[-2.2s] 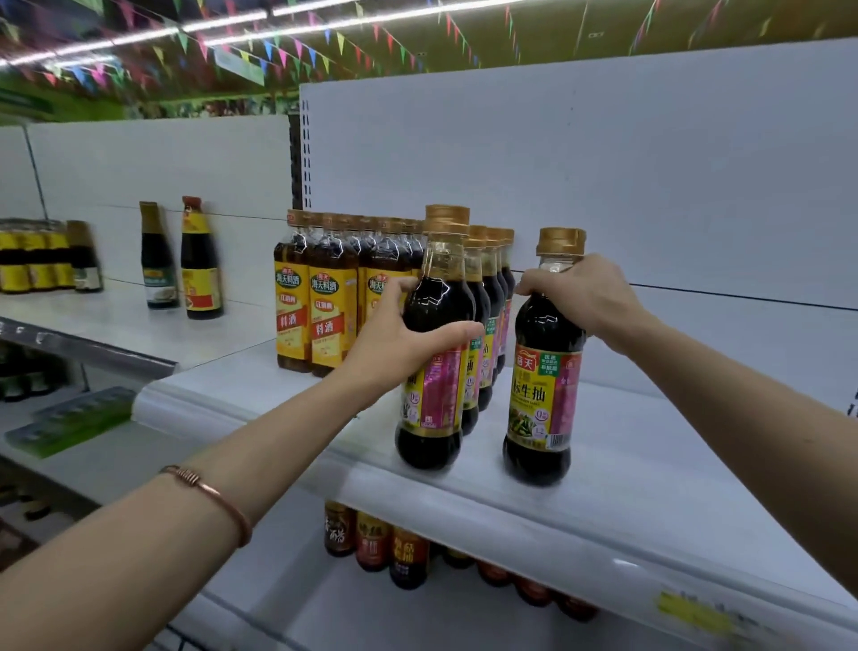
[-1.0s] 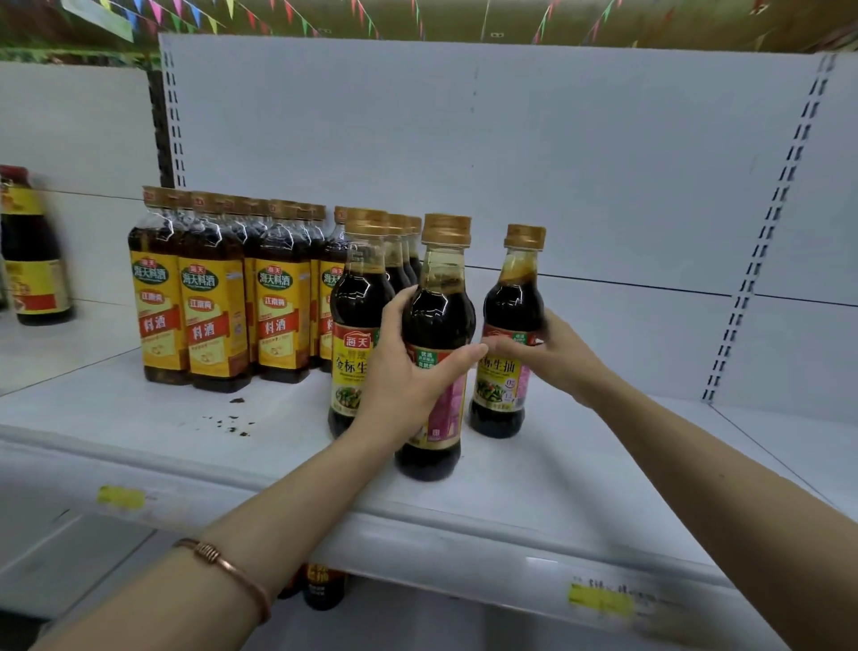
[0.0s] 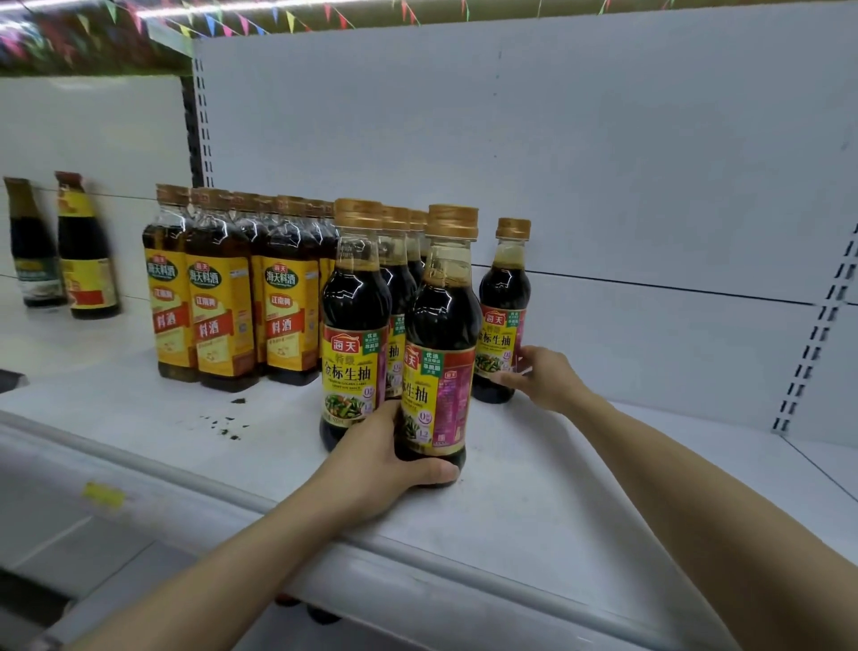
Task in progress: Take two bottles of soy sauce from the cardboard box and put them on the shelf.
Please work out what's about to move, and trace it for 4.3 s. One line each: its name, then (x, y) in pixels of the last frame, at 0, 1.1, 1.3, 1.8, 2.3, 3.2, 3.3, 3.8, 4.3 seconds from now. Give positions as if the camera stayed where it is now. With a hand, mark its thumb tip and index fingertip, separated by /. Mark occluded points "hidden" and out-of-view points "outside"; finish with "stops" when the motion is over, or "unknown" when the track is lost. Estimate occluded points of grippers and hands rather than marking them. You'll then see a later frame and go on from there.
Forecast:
gold-capped soy sauce bottle: (441, 349) (463, 337) (480, 329) (488, 323) (486, 318) (490, 319) (490, 323) (212, 544) hidden
gold-capped soy sauce bottle: (501, 311) (501, 308) (515, 292) (515, 292) (515, 292) (515, 292) (515, 292) hidden hidden
left hand: (461, 470)/(436, 405) (481, 442)/(451, 394) (504, 430)/(443, 382) (493, 402)/(471, 385) (483, 386)/(455, 369) (480, 391)/(469, 379) (480, 416)/(486, 392) outside unknown
right hand: (491, 372)/(505, 357) (503, 362)/(521, 368) (513, 325)/(505, 365) (486, 373)/(484, 380) (483, 368)/(481, 344) (500, 381)/(500, 363) (497, 392)/(498, 369) outside unknown

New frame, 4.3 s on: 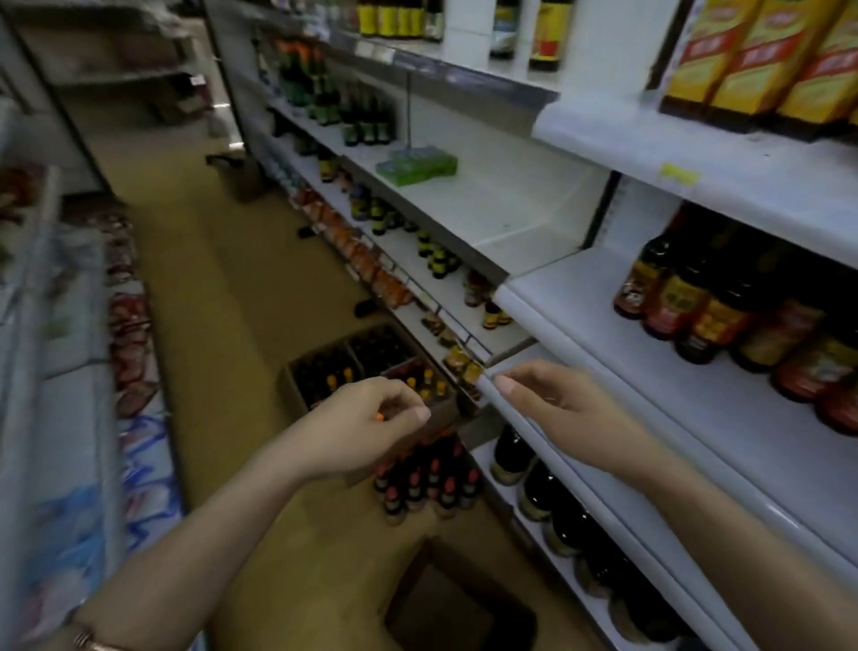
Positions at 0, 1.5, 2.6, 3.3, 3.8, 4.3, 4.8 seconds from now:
orange-capped soy sauce bottle: hidden (319, 389) (344, 432) (332, 366) (310, 251) (329, 172) (685, 246)
orange-capped soy sauce bottle: hidden hidden (362, 437) (366, 365) (349, 249) (411, 181) outside
left hand: (431, 406)/(434, 414) (318, 384)/(324, 374) (353, 433)/(350, 427) (343, 351)/(338, 356) (340, 229)/(331, 236) (374, 130)/(367, 142) outside
right hand: (495, 378)/(483, 377) (334, 387)/(337, 383) (351, 437)/(355, 430) (362, 356)/(365, 356) (339, 213)/(362, 235) (418, 108)/(417, 122) outside

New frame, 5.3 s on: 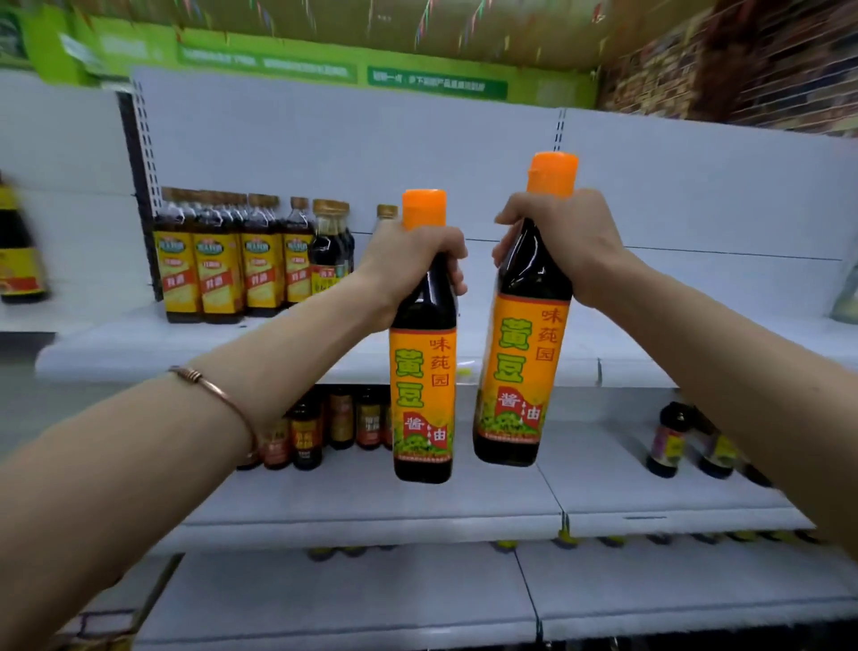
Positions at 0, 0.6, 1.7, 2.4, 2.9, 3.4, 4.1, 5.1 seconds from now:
orange-capped soy sauce bottle: (424, 342) (430, 253) (443, 261) (426, 261) (420, 258) (419, 259) (426, 256) hidden
orange-capped soy sauce bottle: (528, 319) (507, 239) (472, 263) (451, 264) (445, 261) (447, 261) (457, 256) hidden
left hand: (461, 258)/(457, 263) (452, 196)/(450, 197) (456, 229)/(443, 226) (441, 293)/(414, 276) (433, 289)/(402, 271) (430, 298)/(403, 280) (433, 295)/(421, 289) outside
right hand: (501, 217)/(507, 233) (491, 169)/(497, 178) (467, 211)/(463, 236) (446, 302)/(454, 290) (441, 299)/(451, 286) (442, 299)/(451, 287) (458, 286)/(466, 292) outside

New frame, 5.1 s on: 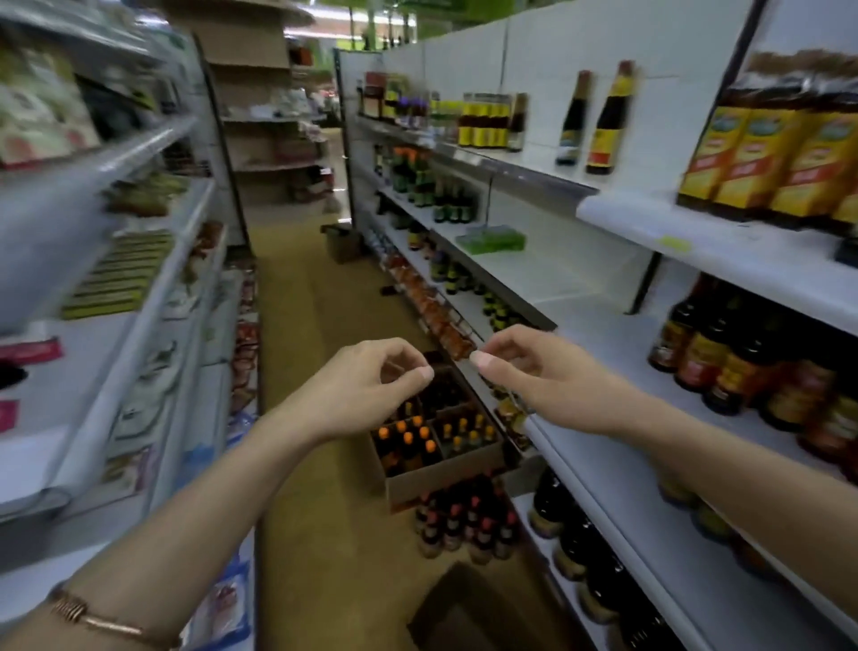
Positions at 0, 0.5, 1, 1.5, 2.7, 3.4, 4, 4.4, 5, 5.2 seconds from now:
orange-capped soy sauce bottle: (387, 451) (387, 451) (387, 451) hidden (388, 440) (390, 386) (417, 282) (439, 222) (571, 235) (676, 270)
orange-capped soy sauce bottle: (410, 454) (410, 454) (410, 454) (410, 454) (408, 455) (417, 386) (453, 282) (487, 245) (659, 257) (834, 302)
left hand: (434, 366)/(436, 372) (395, 331)/(400, 332) (392, 313)/(393, 314) (384, 347)/(388, 348) (401, 439)/(393, 438) (398, 388)/(398, 385) (436, 276)/(431, 288) (464, 216)/(464, 223) (607, 204)/(606, 216) (743, 223)/(736, 240)
right hand: (474, 349)/(470, 348) (427, 321)/(432, 331) (412, 303)/(419, 312) (398, 343)/(404, 348) (398, 450)/(404, 447) (414, 379)/(416, 376) (445, 262)/(459, 279) (487, 215)/(491, 222) (669, 168)/(661, 177) (851, 159)/(832, 180)

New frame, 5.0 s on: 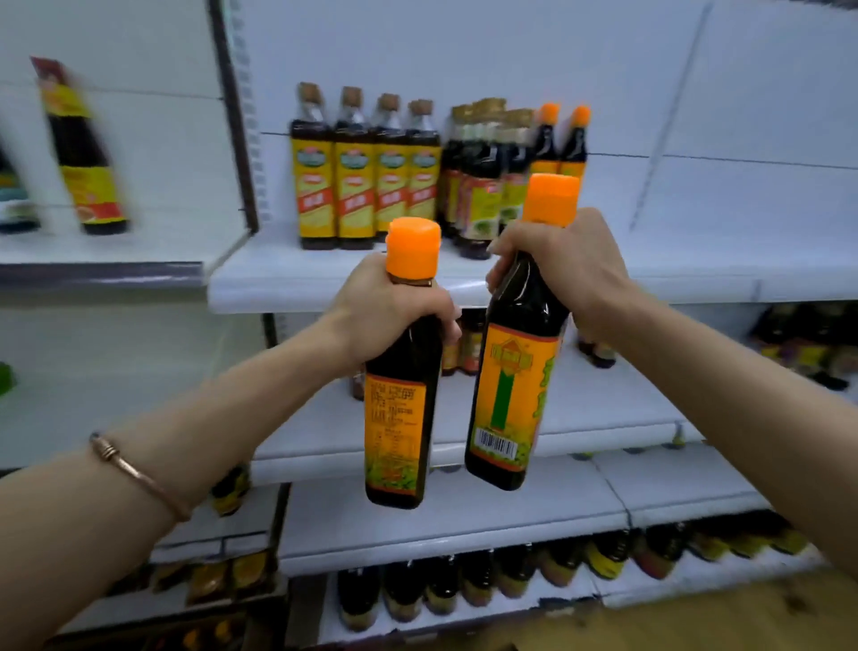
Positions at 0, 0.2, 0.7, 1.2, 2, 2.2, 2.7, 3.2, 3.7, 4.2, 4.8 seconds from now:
orange-capped soy sauce bottle: (402, 369) (582, 345) (808, 278) (752, 172) (656, 180) (655, 180) (646, 183) (636, 183) (579, 180) (565, 179) (551, 179)
orange-capped soy sauce bottle: (520, 338) (696, 316) outside (791, 176) (659, 190) (656, 189) (660, 189) (664, 187) (623, 185) (578, 184) (564, 183)
left hand: (454, 312)/(451, 325) (628, 285)/(616, 300) (844, 214)/(843, 226) (773, 123)/(778, 126) (652, 144)/(653, 152) (655, 142)/(657, 149) (666, 141)/(641, 133) (646, 206)/(609, 176) (585, 211)/(557, 190) (568, 210)/(548, 201) (557, 209)/(531, 202)
right hand: (493, 245)/(499, 258) (674, 216)/(682, 235) outside (813, 93)/(803, 106) (658, 135)/(654, 151) (659, 128)/(652, 144) (669, 139)/(664, 146) (660, 224)/(646, 204) (623, 230)/(613, 211) (576, 225)/(573, 208) (560, 222)/(567, 202)

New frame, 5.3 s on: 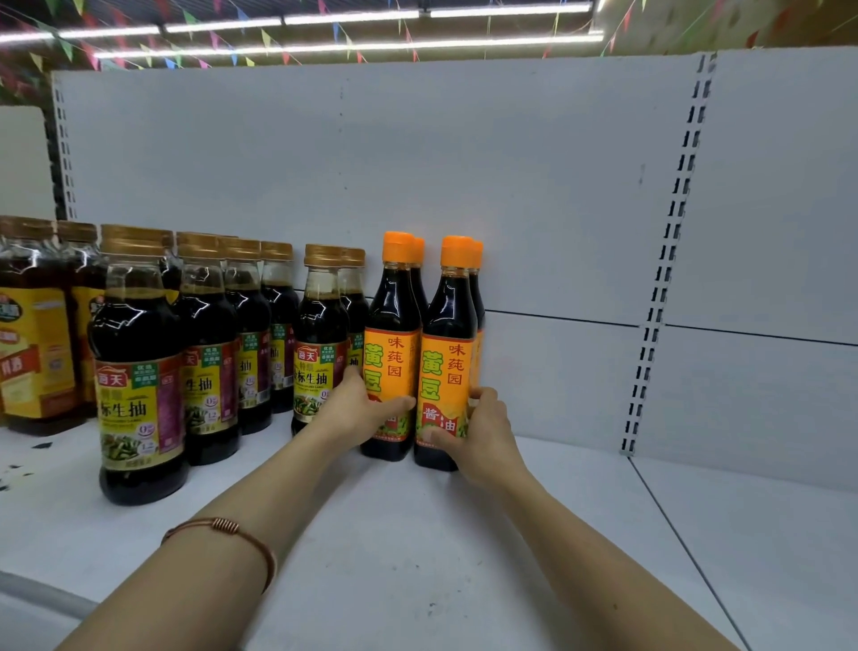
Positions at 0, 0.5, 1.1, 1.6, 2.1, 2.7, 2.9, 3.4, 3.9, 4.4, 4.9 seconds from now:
left hand: (409, 400)/(377, 375) (392, 433)/(369, 396) unknown
right hand: (420, 429)/(464, 389) (432, 430)/(482, 381) unknown

